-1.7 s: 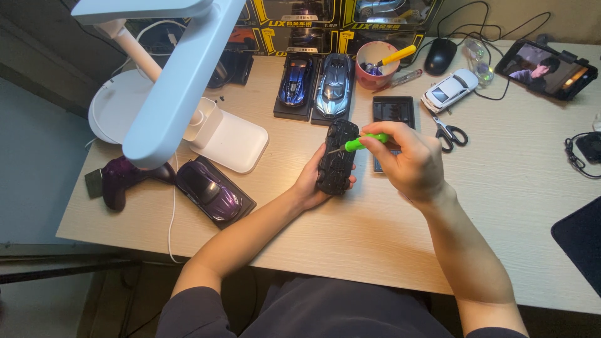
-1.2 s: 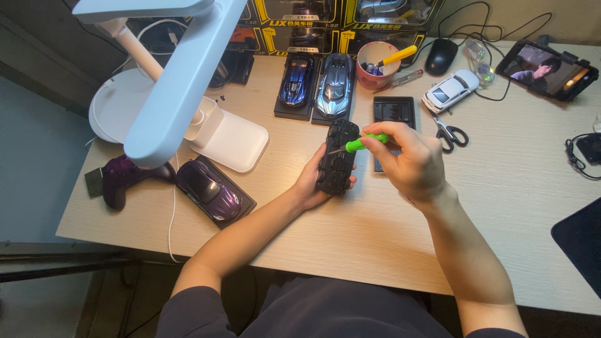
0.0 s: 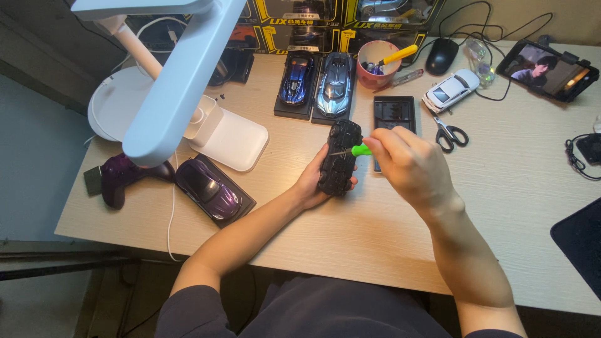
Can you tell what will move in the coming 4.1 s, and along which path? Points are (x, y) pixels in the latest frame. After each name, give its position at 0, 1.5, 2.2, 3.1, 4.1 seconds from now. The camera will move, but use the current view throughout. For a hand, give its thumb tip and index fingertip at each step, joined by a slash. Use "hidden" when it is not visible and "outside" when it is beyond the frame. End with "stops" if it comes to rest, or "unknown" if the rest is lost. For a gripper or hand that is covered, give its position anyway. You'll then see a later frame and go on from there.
green-handled screwdriver: (362, 149) (363, 147) (363, 147) (353, 158) (395, 150)
right hand: (367, 138)/(375, 137) (372, 140)/(379, 134) (372, 143)/(381, 135) (338, 157)/(340, 152) (393, 155)/(397, 158)

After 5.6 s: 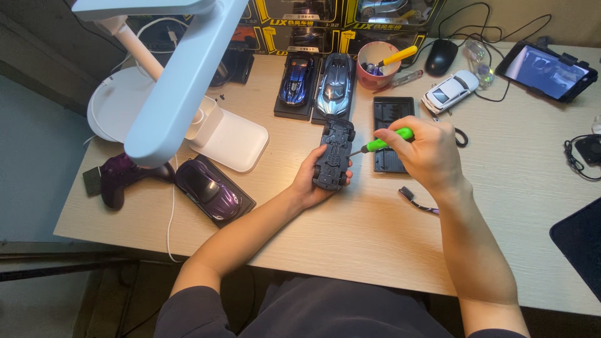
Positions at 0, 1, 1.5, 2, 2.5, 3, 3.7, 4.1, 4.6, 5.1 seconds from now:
right hand: (380, 127)/(392, 135) (378, 123)/(391, 137) (383, 142)/(389, 137) (380, 147)/(385, 142) (381, 153)/(387, 129) (387, 140)/(391, 130) (380, 142)/(400, 129) (387, 137)/(396, 136) (377, 148)/(388, 132) (384, 143)/(390, 134)

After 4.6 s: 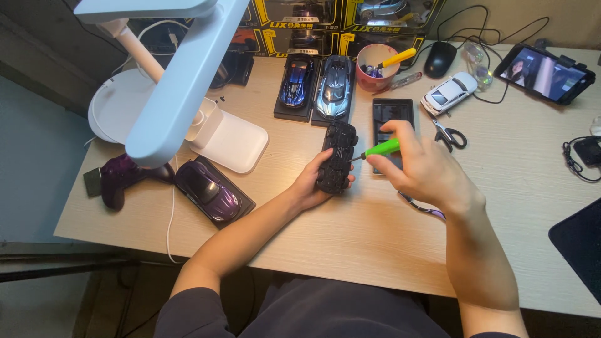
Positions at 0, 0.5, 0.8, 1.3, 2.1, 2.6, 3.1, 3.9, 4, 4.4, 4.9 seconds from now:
green-handled screwdriver: (377, 150) (377, 149) (377, 149) (381, 154) (380, 150) (381, 155) (383, 152) (380, 150) (386, 146) (371, 159) (357, 160)
right hand: (377, 150)/(388, 134) (384, 145)/(390, 136) (386, 147)/(391, 133) (388, 139)/(396, 141) (380, 148)/(395, 133) (390, 143)/(399, 133) (385, 145)/(402, 118) (387, 142)/(396, 123) (392, 140)/(402, 122) (363, 160)/(363, 155) (359, 162)/(360, 162)

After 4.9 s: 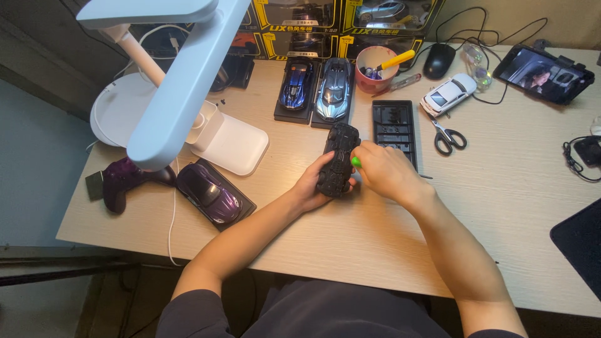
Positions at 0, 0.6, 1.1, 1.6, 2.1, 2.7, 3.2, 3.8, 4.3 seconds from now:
black model car: (338, 160) (337, 160) (339, 161) (341, 163) (345, 169) stops
green-handled screwdriver: (357, 161) (384, 153) (402, 126) (390, 126) (402, 130) (392, 140) (390, 139) (401, 133) (398, 135)
left hand: (332, 150)/(351, 162) (331, 149)/(349, 161) (336, 156)/(347, 159) (338, 161)/(345, 154) (345, 174)/(350, 154) stops
right hand: (359, 164)/(360, 163) (390, 158)/(391, 163) (402, 114)/(410, 124) (398, 117)/(400, 125) (408, 115)/(433, 154) (399, 139)/(435, 158) (399, 135)/(406, 142) (403, 129)/(418, 129) (409, 125)/(422, 130)

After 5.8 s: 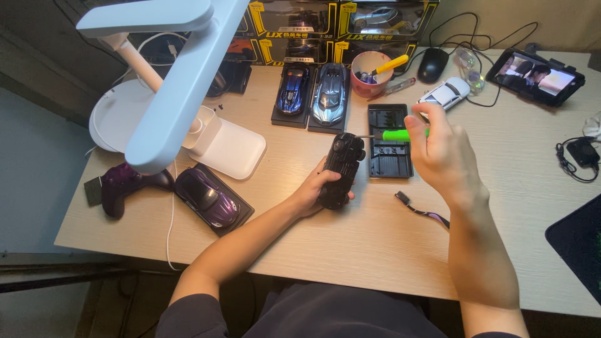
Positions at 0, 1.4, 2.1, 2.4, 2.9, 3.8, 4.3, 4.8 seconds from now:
green-handled screwdriver: (393, 135) (392, 138) (390, 137) (388, 135) (402, 139) (384, 146) (383, 148) (380, 150)
left hand: (341, 175)/(345, 160) (340, 175)/(345, 161) (340, 173)/(344, 161) (339, 173)/(344, 160) (331, 165)/(340, 154) (335, 175)/(332, 139) (337, 176)/(329, 137) (342, 178)/(335, 142)
right hand: (409, 126)/(419, 110) (403, 131)/(413, 111) (400, 136)/(413, 104) (396, 142)/(408, 108) (415, 139)/(416, 137) (392, 152)/(396, 141) (391, 154)/(394, 144) (379, 158)/(381, 143)

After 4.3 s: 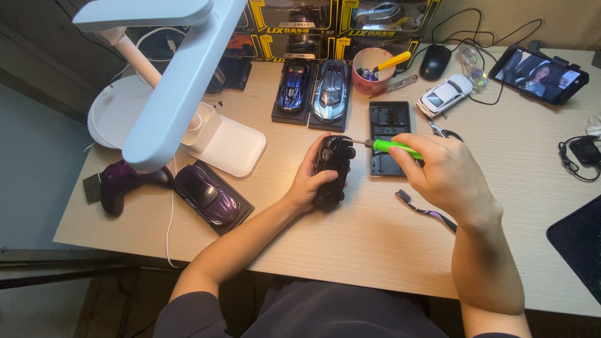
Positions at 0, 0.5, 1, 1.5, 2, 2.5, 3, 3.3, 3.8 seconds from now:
left hand: (337, 174)/(329, 135) (342, 176)/(335, 140) stops
right hand: (392, 152)/(394, 141) (379, 156)/(381, 140) (387, 139)/(400, 125) (387, 151)/(389, 126) (386, 155)/(392, 127) (391, 148)/(397, 126) (387, 151)/(401, 140) (388, 153)/(391, 143) (385, 151)/(389, 135)

